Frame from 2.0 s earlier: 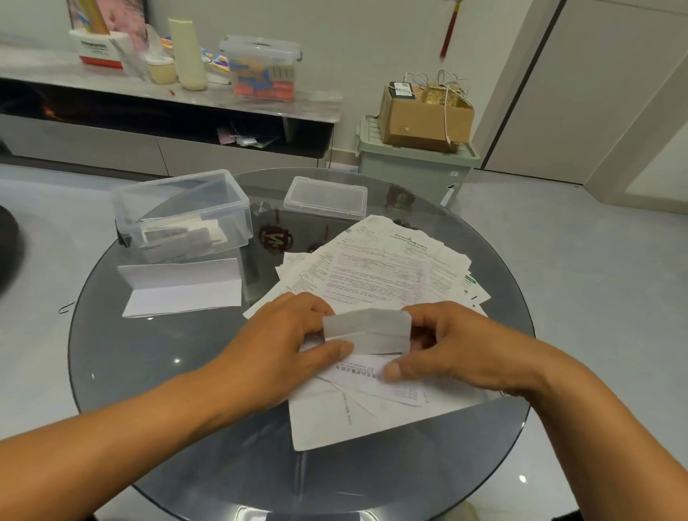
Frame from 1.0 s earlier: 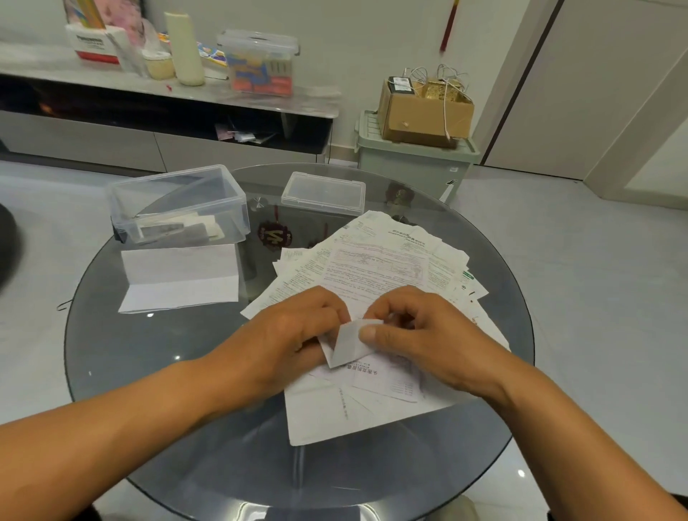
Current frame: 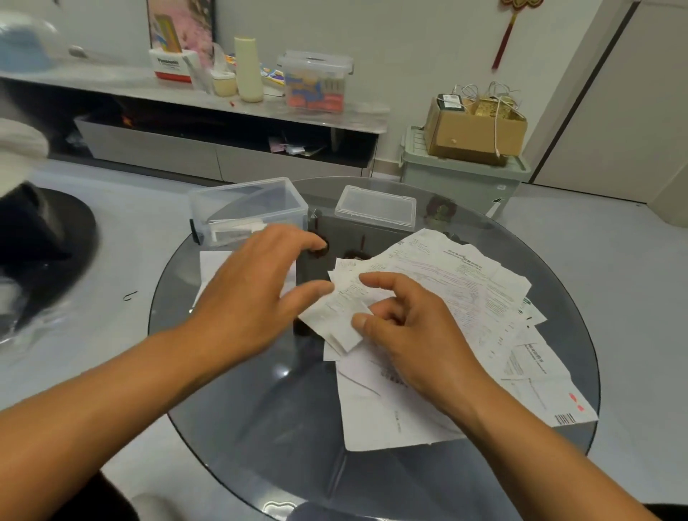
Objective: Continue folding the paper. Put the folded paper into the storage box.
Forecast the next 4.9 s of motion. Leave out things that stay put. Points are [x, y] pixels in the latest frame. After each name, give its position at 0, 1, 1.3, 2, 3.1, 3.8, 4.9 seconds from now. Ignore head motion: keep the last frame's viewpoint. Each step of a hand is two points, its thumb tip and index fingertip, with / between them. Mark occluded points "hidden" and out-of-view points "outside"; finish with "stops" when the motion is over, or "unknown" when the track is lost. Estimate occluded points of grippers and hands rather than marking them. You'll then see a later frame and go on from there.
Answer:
small white paper slip: [348, 328] [363, 259] [336, 294] [344, 277] [338, 288] [352, 270] [283, 173]
creased blank white paper: [215, 269] [301, 280] [292, 304] [308, 292] [318, 305] [312, 279] [263, 161]
clear plastic storage box: [249, 213] [249, 213] [249, 213] [249, 213] [249, 213] [249, 213] [259, 253]
left hand: [331, 290]/[323, 244] [285, 267]/[304, 259] [306, 298]/[309, 267] [312, 311]/[309, 285] [323, 306]/[314, 290] [316, 294]/[313, 271] [224, 277]/[231, 269]
right hand: [355, 314]/[360, 279] [369, 252]/[358, 257] [340, 279]/[328, 285] [342, 274]/[342, 275] [325, 289]/[332, 293] [339, 260]/[344, 259] [287, 177]/[295, 181]

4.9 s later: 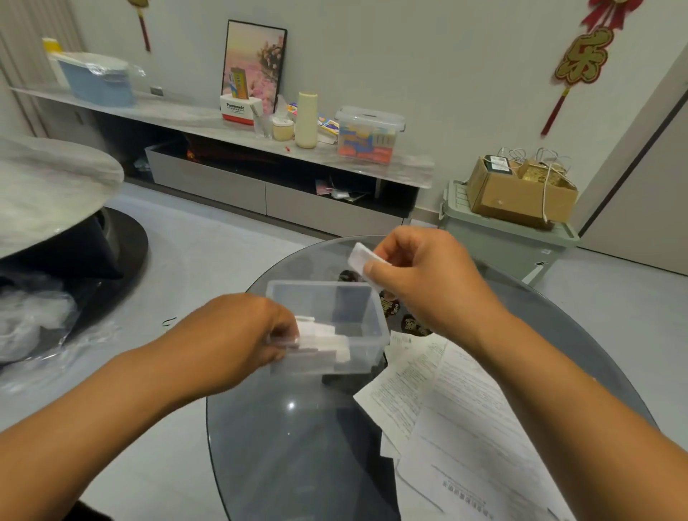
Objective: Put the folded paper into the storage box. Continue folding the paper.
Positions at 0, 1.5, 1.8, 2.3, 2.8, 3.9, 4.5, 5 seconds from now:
clear plastic storage box: [323, 325] [317, 365] [317, 369] [322, 368] [314, 371] [304, 292] [304, 298] [304, 298]
pale pink printed sheet: [478, 440] [478, 440] [478, 440] [478, 440] [478, 440] [507, 487] [541, 517] [506, 456]
left hand: [288, 350]/[295, 340] [299, 405]/[285, 343] [297, 401]/[287, 352] [290, 401]/[282, 357] [287, 401]/[277, 361] [340, 353]/[350, 282] [459, 440]/[473, 436] [435, 431]/[437, 390]
right hand: [366, 263]/[374, 268] [316, 341]/[284, 355] [301, 368]/[297, 358] [316, 358]/[310, 351] [310, 364]/[314, 377] [456, 360]/[445, 357] [481, 387]/[463, 376] [540, 499]/[497, 403]

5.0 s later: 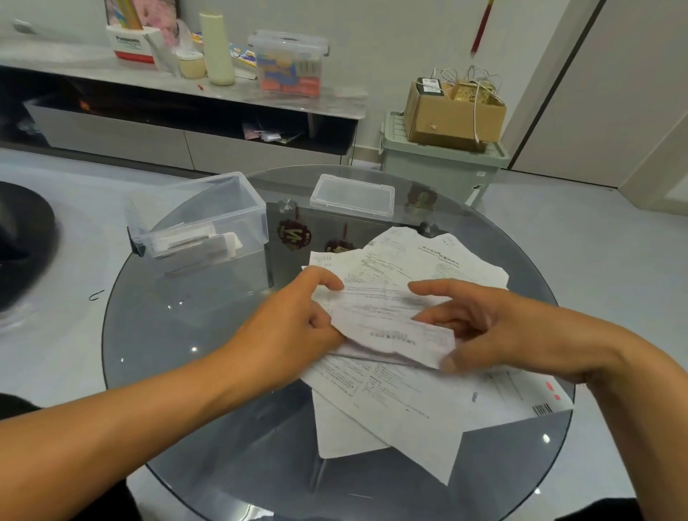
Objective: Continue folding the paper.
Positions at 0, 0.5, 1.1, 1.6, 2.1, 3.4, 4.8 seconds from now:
pale pink printed sheet: [385, 320] [391, 327] [384, 324] [388, 320] [383, 326] [187, 330] [187, 330]
large white printed leaflet: [398, 392] [398, 392] [398, 392] [398, 392] [398, 392] [399, 328] [393, 314]
left hand: [349, 329]/[348, 292] [371, 347]/[363, 296] [354, 320]/[364, 280] [363, 336]/[368, 320] [359, 324]/[362, 307] [290, 366]/[308, 275] [364, 381]/[379, 305]
right hand: [441, 366]/[405, 293] [409, 322]/[419, 272] [412, 312]/[414, 278] [400, 301]/[408, 277] [372, 308]/[378, 267] [341, 370]/[348, 374] [436, 325]/[450, 297]

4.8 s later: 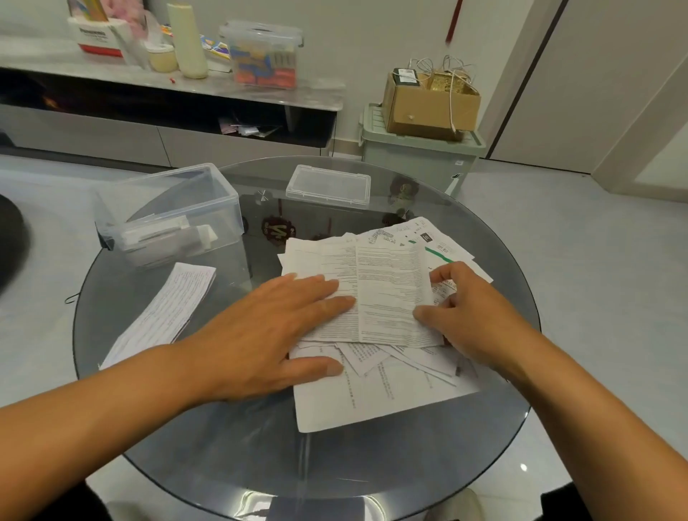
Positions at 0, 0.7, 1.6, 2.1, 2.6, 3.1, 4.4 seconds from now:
large white printed leaflet: [360, 292] [379, 258] [327, 319] [311, 299] [316, 324] [321, 305] [266, 284]
left hand: [338, 361]/[353, 289] [328, 279]/[352, 245] [290, 327]/[270, 269] [324, 348]/[328, 342] [307, 327]/[303, 324] [316, 343]/[312, 321] [264, 290]/[250, 250]
right hand: [410, 306]/[423, 278] [406, 258]/[404, 245] [381, 320]/[403, 333] [345, 288]/[348, 239] [322, 350]/[314, 313] [322, 313]/[336, 296] [275, 285]/[280, 277]

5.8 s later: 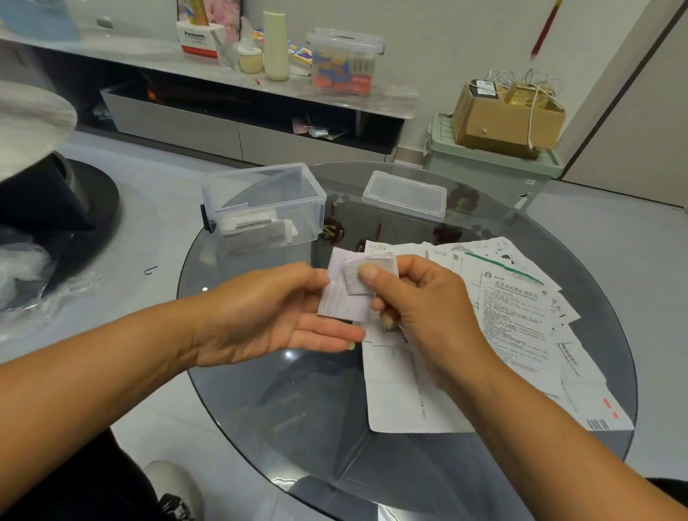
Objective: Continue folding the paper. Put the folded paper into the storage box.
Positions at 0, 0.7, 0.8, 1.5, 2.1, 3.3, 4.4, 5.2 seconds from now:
clear plastic storage box: [264, 207] [264, 207] [264, 207] [264, 207] [285, 251] [284, 271] [280, 261] [274, 265]
pale pink printed sheet: [341, 292] [325, 283] [320, 277] [328, 261] [295, 175] hidden hidden hidden
large white printed leaflet: [371, 273] [361, 279] [353, 292] [340, 257] [305, 180] hidden hidden hidden
left hand: [335, 283]/[366, 288] [329, 281]/[340, 291] [317, 266]/[341, 283] [330, 259]/[340, 256] [244, 266]/[251, 257] [270, 304]/[282, 249] [252, 299]/[246, 285] [255, 294]/[245, 217]
right hand: [369, 268]/[367, 274] [359, 275]/[364, 279] [346, 285]/[349, 289] [336, 258]/[334, 252] [306, 187]/[308, 192] [291, 236]/[290, 236] [287, 249]/[292, 252] [246, 260]/[263, 276]

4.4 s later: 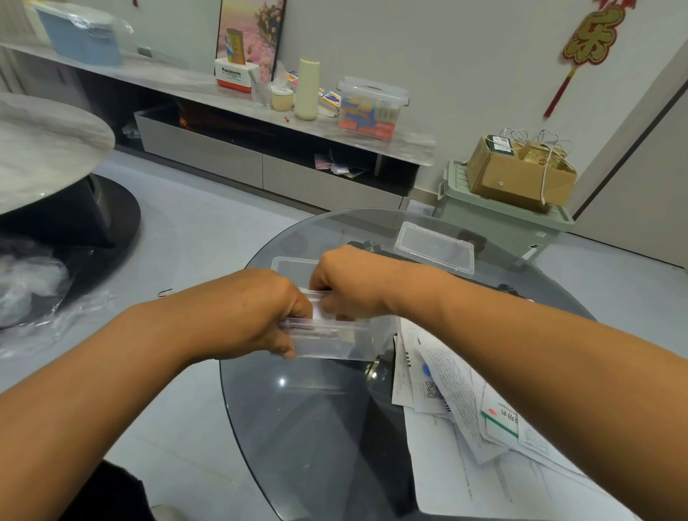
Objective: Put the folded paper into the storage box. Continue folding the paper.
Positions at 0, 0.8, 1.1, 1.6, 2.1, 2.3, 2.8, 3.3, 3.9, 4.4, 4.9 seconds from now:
clear plastic storage box: [328, 317] [329, 326] [325, 325] [327, 315] [327, 288] [331, 292] [330, 292] [353, 284] [355, 252] [371, 259] [371, 259]
small leaflet with round logo: [543, 443] [543, 443] [543, 443] [543, 443] [543, 443] [543, 443] [543, 443] [543, 443] [543, 443] [543, 443] [631, 429]
left hand: [298, 353]/[294, 340] [306, 352]/[303, 275] [307, 352]/[309, 269] [305, 352]/[313, 285] [308, 334]/[317, 268] [314, 329]/[328, 273] [314, 325]/[326, 269] [337, 312]/[339, 254] [338, 279]/[337, 205] [499, 417]/[504, 361] [522, 429]/[512, 403]
right hand: [331, 302]/[334, 304] [294, 313]/[311, 331] [285, 307]/[294, 312] [314, 308]/[307, 294] [345, 246]/[328, 244] [326, 270]/[339, 291] [335, 255]/[334, 276] [433, 278]/[423, 275] [500, 425]/[498, 344] [540, 469]/[523, 396] [569, 449]/[577, 444]

